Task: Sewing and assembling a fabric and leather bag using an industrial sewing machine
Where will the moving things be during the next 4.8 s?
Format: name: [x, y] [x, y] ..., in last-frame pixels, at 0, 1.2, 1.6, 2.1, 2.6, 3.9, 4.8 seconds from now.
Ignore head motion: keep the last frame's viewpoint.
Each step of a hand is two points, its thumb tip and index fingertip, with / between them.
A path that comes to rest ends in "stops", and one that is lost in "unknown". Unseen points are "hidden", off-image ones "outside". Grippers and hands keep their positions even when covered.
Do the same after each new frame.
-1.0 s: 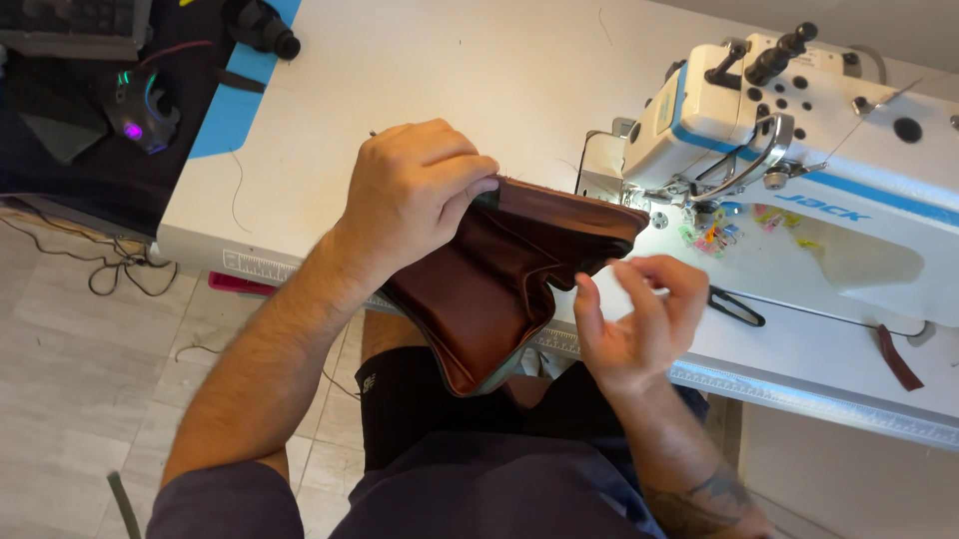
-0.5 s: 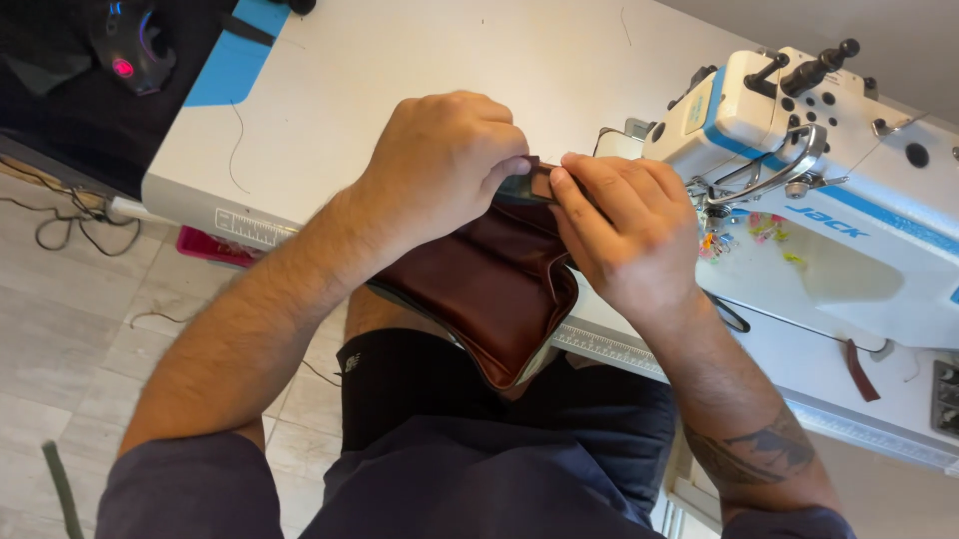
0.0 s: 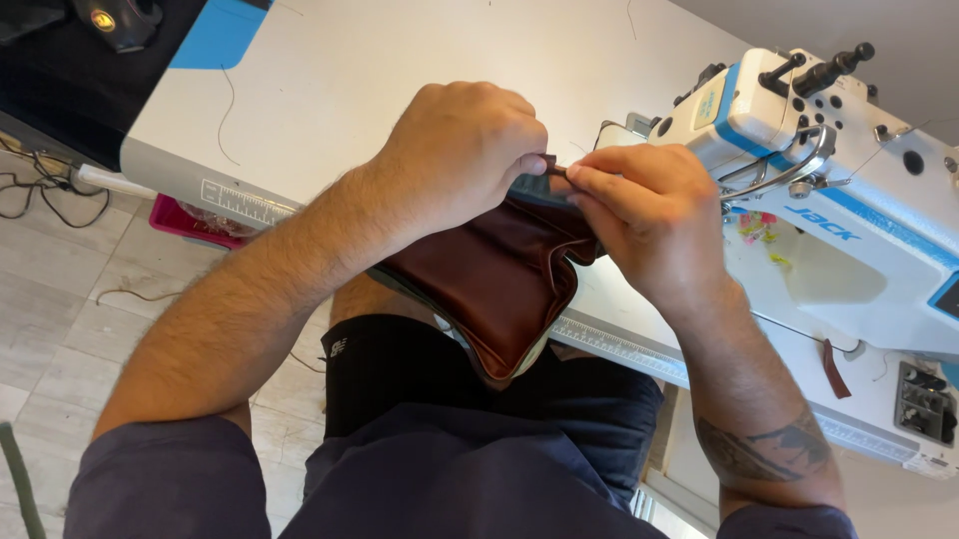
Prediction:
green fabric and brown leather bag: [494, 269] [494, 251] [487, 257] [510, 275] [535, 330] [552, 489] [505, 444]
left hand: [537, 156]/[513, 166] [438, 221]/[424, 187] [410, 209]/[412, 195] [441, 183]/[454, 157] [474, 234]/[507, 225] [556, 528]/[542, 520] [492, 502]/[497, 507]
right hand: [570, 183]/[573, 177] [561, 245]/[566, 254] [566, 232]/[566, 243] [622, 224]/[626, 233] [672, 267]/[682, 278] [570, 535]/[571, 497] [619, 403]/[609, 393]

